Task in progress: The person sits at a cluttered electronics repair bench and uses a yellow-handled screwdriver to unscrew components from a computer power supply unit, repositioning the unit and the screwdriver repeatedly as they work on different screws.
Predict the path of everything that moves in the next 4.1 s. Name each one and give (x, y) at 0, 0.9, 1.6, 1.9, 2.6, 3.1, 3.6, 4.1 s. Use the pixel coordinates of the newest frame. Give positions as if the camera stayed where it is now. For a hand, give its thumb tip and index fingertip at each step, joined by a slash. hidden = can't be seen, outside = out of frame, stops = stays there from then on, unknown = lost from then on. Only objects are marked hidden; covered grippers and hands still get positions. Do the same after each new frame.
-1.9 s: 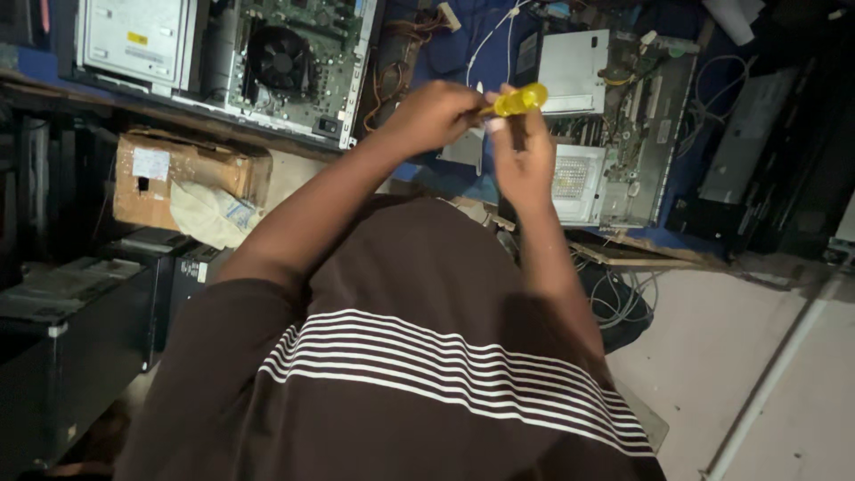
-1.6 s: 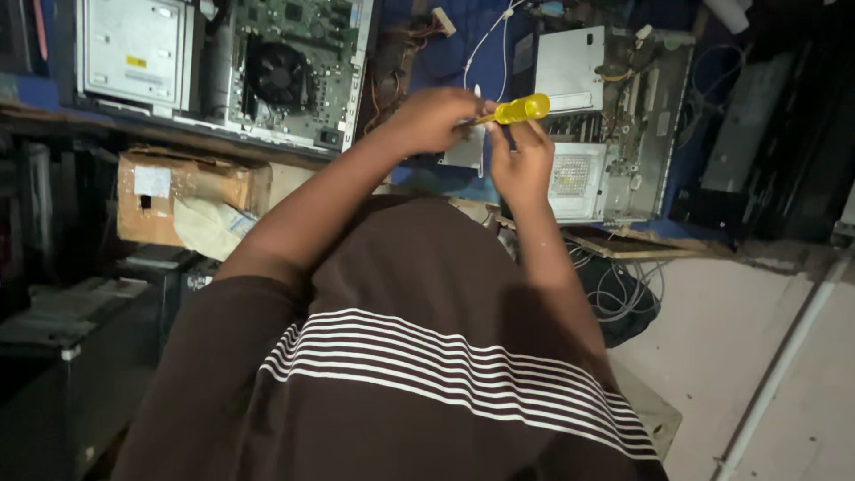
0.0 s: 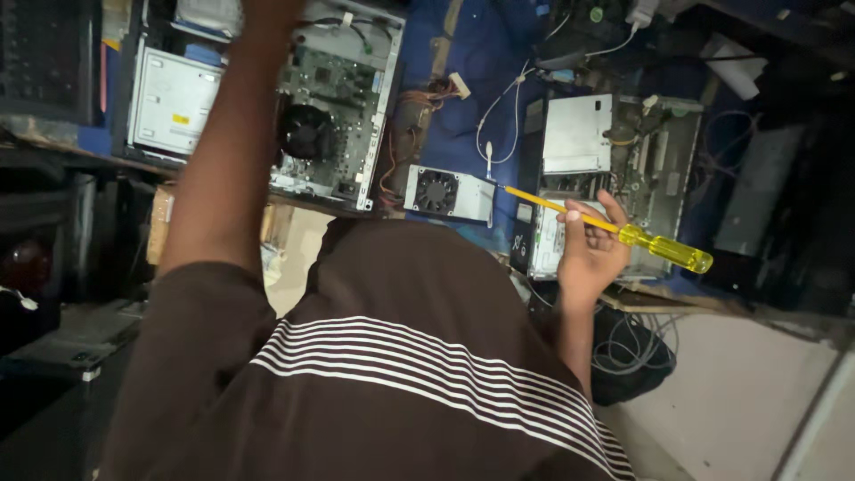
yellow-handled screwdriver: (617, 231) (586, 213) (505, 189) (513, 189) (512, 189) (524, 204) (524, 218) (516, 196)
right hand: (572, 213)/(602, 195) (555, 202)/(563, 195) (477, 191)/(481, 184) (487, 192)/(493, 184) (489, 192)/(491, 185) (540, 211)/(535, 178) (550, 215)/(541, 233) (521, 194)/(534, 183)

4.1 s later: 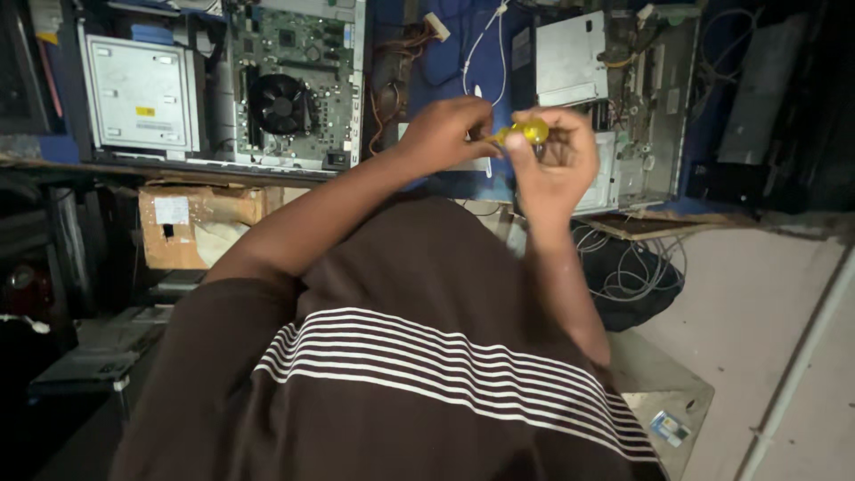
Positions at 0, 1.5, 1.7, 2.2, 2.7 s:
yellow-handled screwdriver: (518, 134) (517, 144) (515, 145) (515, 170) (511, 139)
left hand: (497, 155)/(482, 131) (492, 160)/(498, 138) (489, 161)/(498, 136) (478, 161)/(483, 148) (472, 155)/(478, 138)
right hand: (525, 130)/(536, 116) (514, 150)/(532, 119) (515, 159)/(534, 128) (485, 162)/(508, 126) (492, 151)/(505, 141)

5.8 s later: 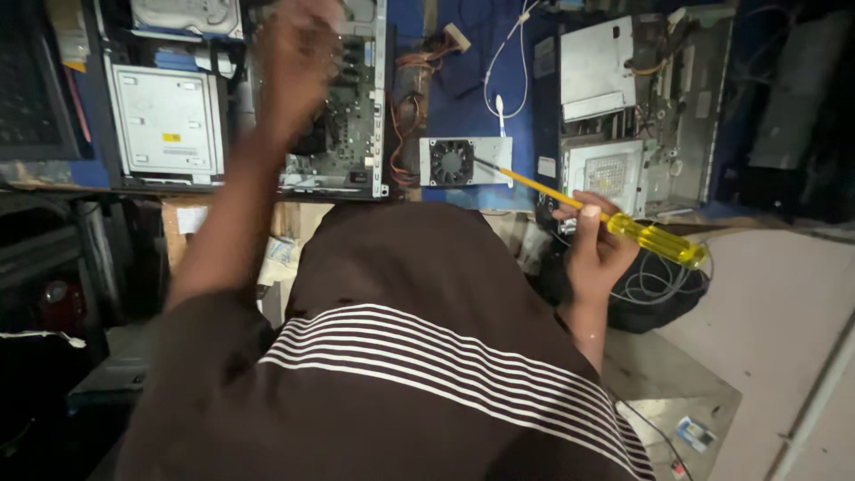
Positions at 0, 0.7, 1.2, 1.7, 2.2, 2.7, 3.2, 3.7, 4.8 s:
yellow-handled screwdriver: (604, 220) (515, 191) (485, 141) (479, 136) (446, 150) (457, 146) (469, 141) (454, 154) (440, 100)
left hand: (329, 25)/(325, 15) (452, 171)/(458, 160) (437, 142)/(445, 132) (435, 139)/(439, 129) (433, 138)/(435, 126) (439, 153)/(446, 137) (463, 135)/(444, 119) (441, 143)/(437, 128) (452, 89)/(456, 62)
right hand: (591, 205)/(579, 193) (496, 196)/(514, 168) (476, 144)/(489, 127) (466, 142)/(480, 124) (493, 108)/(475, 129) (445, 140)/(476, 157) (456, 123)/(479, 108) (447, 167)/(450, 129) (454, 88)/(448, 43)

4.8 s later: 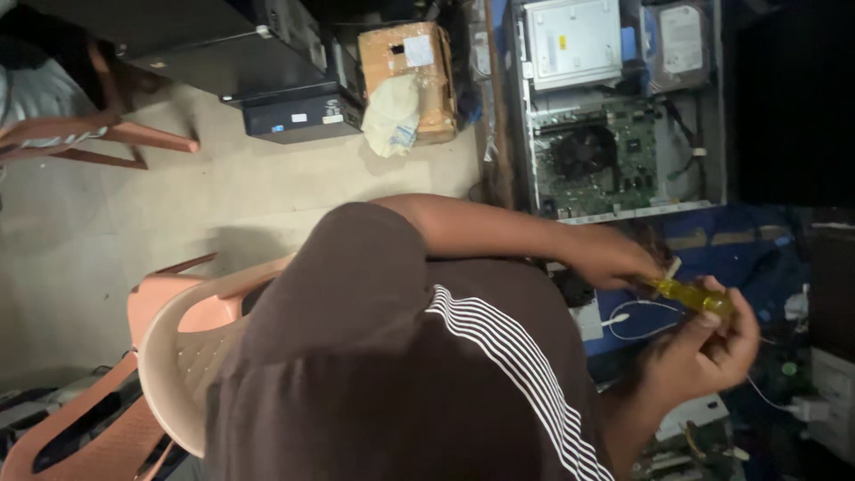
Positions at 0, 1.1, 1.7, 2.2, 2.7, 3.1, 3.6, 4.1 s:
yellow-handled screwdriver: (681, 294) (634, 304) (643, 319) (639, 306) (643, 303) (643, 314) (626, 322) (622, 335)
small silver power supply with fan: (583, 305) (577, 305) (576, 308) (579, 308) (573, 302) (574, 304) (566, 300) (566, 300)
left hand: (636, 289)/(661, 288) (593, 292)/(602, 286) (586, 282)/(605, 289) (599, 293)/(620, 285) (590, 283)/(612, 282) (590, 287)/(612, 288) (580, 257)/(593, 261) (585, 259)/(607, 260)
right hand: (709, 307)/(732, 292) (628, 303)/(641, 295) (624, 307)/(633, 298) (614, 300)/(629, 287) (617, 294)/(633, 285) (618, 294)/(629, 288) (602, 295)/(625, 284) (601, 301)/(622, 295)

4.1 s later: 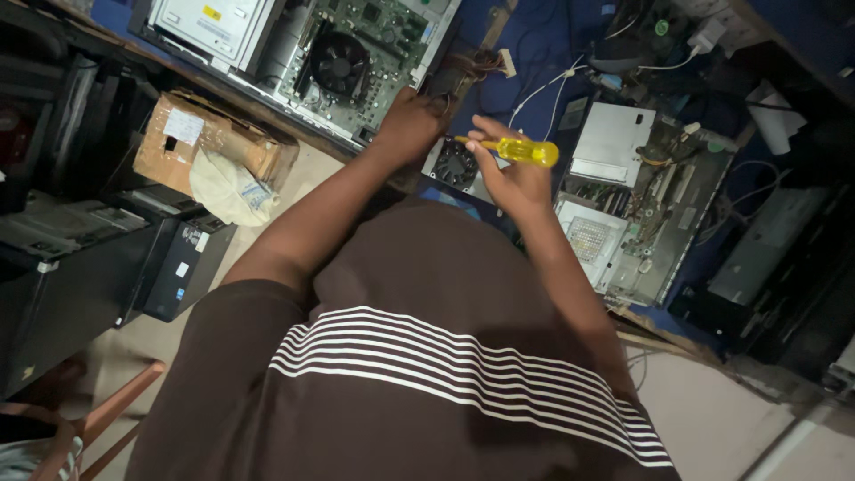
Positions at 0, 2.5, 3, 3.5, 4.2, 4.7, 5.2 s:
yellow-handled screwdriver: (512, 148) (598, 214) (584, 238) (576, 266) (529, 227) (500, 169) (492, 165)
left hand: (441, 122)/(456, 103) (394, 438)/(462, 429) unknown
right hand: (471, 145)/(479, 121) (548, 194)/(565, 176) (536, 216)/(556, 204) (528, 240)/(545, 227) (479, 201)/(496, 185) (458, 158)/(470, 146) (450, 158)/(462, 145)

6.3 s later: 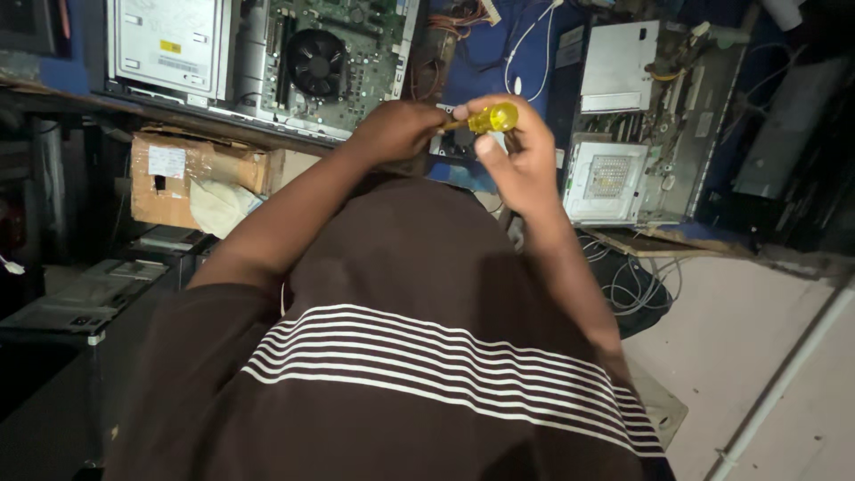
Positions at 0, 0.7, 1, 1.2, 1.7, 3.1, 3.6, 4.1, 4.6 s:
yellow-handled screwdriver: (486, 120) (486, 140) (482, 128) (479, 145) hidden (494, 131) (503, 128) (504, 121) (507, 120)
left hand: (437, 134)/(442, 126) (440, 139)/(443, 127) (441, 138)/(438, 126) (441, 138)/(437, 127) (451, 146)/(461, 137) (472, 146)/(481, 126) (467, 140)/(482, 117) (458, 142)/(480, 120) (462, 140)/(476, 122)
right hand: (478, 138)/(475, 107) (513, 132)/(483, 151) (517, 109)/(491, 117) (502, 130)/(470, 142) (486, 138)/(513, 154) (515, 146)/(510, 112) (523, 142)/(518, 111) (489, 136)/(501, 107) (482, 134)/(489, 116)

